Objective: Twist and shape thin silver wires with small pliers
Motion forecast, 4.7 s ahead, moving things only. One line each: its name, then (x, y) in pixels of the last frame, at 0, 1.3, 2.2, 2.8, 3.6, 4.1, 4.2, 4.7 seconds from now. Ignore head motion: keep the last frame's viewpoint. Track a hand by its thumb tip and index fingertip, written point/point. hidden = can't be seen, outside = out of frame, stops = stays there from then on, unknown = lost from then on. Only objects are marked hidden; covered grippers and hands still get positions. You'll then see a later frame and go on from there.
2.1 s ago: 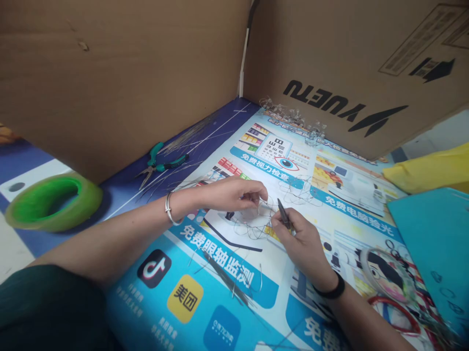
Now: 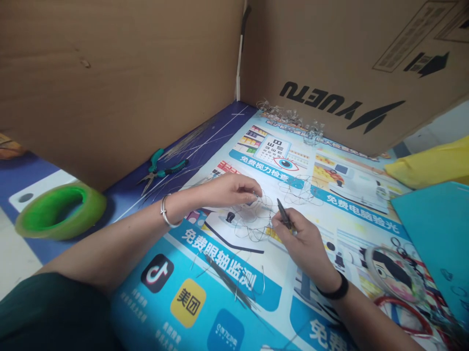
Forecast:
small pliers with yellow-black handles: (285, 216) (283, 217) (283, 217) (283, 217) (286, 215) (293, 213) (295, 212) (295, 210)
right hand: (275, 220)/(274, 223) (275, 220)/(276, 225) (275, 220)/(276, 225) (275, 220)/(276, 225) (277, 219)/(277, 223) (281, 217)/(280, 220) (283, 215)/(282, 218) (283, 214)/(283, 217)

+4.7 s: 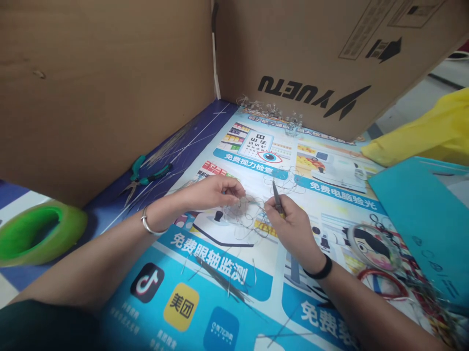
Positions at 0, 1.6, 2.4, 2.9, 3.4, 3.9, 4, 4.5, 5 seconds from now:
small pliers with yellow-black handles: (278, 201) (273, 245) (272, 294) (269, 287) (273, 280) (298, 302) (289, 306) (291, 288) (269, 286)
left hand: (237, 202)/(244, 201) (224, 246)/(218, 253) (225, 252)/(221, 253) (224, 252)/(218, 254) (212, 259)/(210, 263) (209, 247)/(205, 248) (219, 257)/(219, 258) (234, 272)/(237, 276) (234, 273)/(229, 273)
right hand: (267, 206)/(268, 209) (266, 256)/(277, 247) (276, 303)/(288, 304) (271, 297)/(284, 296) (272, 293)/(281, 287) (301, 313)/(312, 307) (292, 314)/(303, 307) (293, 299)/(307, 295) (280, 295)/(289, 297)

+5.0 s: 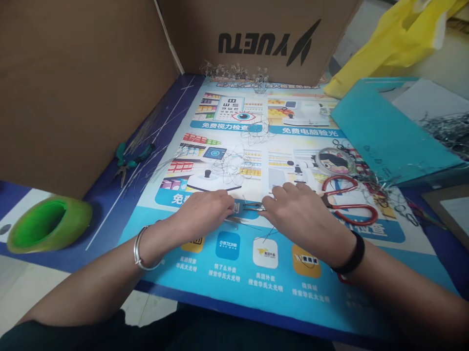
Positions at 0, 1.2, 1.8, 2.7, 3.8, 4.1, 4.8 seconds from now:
small pliers with yellow-black handles: (258, 208) (257, 220) (258, 221) (255, 222) (256, 221) (263, 212) (255, 191)
left hand: (229, 207)/(227, 211) (225, 212)/(224, 216) (222, 210)/(221, 213) (223, 212)/(219, 216) (221, 200)/(222, 206) (224, 194)/(225, 199) (235, 191)/(231, 192)
right hand: (266, 209)/(273, 210) (266, 222)/(273, 222) (265, 223)/(272, 224) (262, 226)/(270, 225) (262, 226)/(271, 225) (265, 215)/(273, 214) (246, 204)/(244, 209)

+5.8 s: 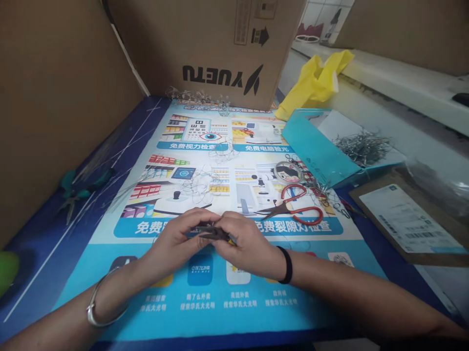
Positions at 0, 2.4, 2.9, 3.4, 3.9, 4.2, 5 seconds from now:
small pliers with yellow-black handles: (216, 233) (222, 225) (297, 218) (309, 236) (300, 237) (304, 229) (233, 183)
right hand: (219, 240)/(223, 243) (220, 235)/(240, 239) (294, 226)/(306, 232) (312, 242)/(319, 248) (315, 247)/(314, 245) (305, 239)/(308, 244) (221, 195)/(224, 197)

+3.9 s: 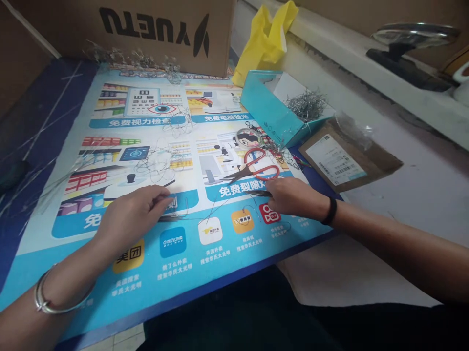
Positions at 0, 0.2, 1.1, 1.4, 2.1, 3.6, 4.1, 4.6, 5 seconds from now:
small pliers with yellow-black handles: (262, 193) (263, 184) (188, 150) (199, 121) (192, 129) (181, 150) stops
looped thin silver wire figure: (158, 162) (158, 162) (158, 162) (166, 162) (182, 163) (176, 162) stops
left hand: (170, 199)/(168, 198) (171, 197)/(168, 192) (175, 170)/(180, 168) (163, 131)/(166, 135) (169, 141)/(171, 146) (162, 129)/(167, 135) (163, 134)/(170, 131) (161, 129)/(168, 136) (157, 122)/(167, 134)
right hand: (273, 197)/(273, 197) (264, 192)/(267, 195) (177, 164)/(181, 166) (186, 131)/(190, 141) (182, 136)/(187, 147) (172, 151)/(186, 177) (172, 150)/(184, 173) stops

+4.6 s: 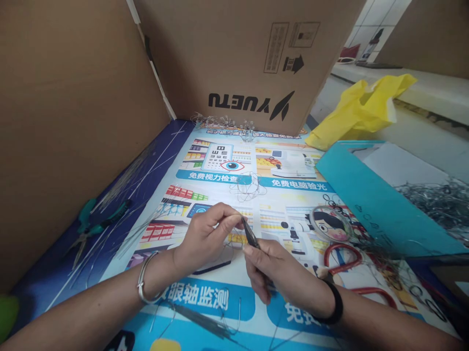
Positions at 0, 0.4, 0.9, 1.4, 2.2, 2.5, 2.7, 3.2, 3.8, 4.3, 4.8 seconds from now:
looped thin silver wire figure: (234, 234) (231, 234) (230, 235) (232, 233) (234, 227) (233, 223) (233, 223) (233, 224) (231, 238) (229, 244) (230, 240)
left hand: (237, 216)/(242, 222) (234, 204)/(240, 216) (235, 211)/(239, 216) (236, 218)/(244, 216) (237, 221)/(245, 217) (236, 225)/(241, 219) (236, 226)/(241, 220) (235, 227)/(241, 220) (235, 225)/(238, 230) (236, 226)/(236, 238) (237, 216)/(242, 219)
right hand: (242, 246)/(254, 276) (242, 244)/(251, 274) (242, 249)/(251, 284) (242, 247)/(251, 281) (242, 244)/(252, 272) (242, 244)/(252, 275) (242, 245)/(251, 276) (241, 246)/(252, 269) (243, 253)/(254, 273) (242, 257)/(253, 274) (248, 245)/(255, 268)

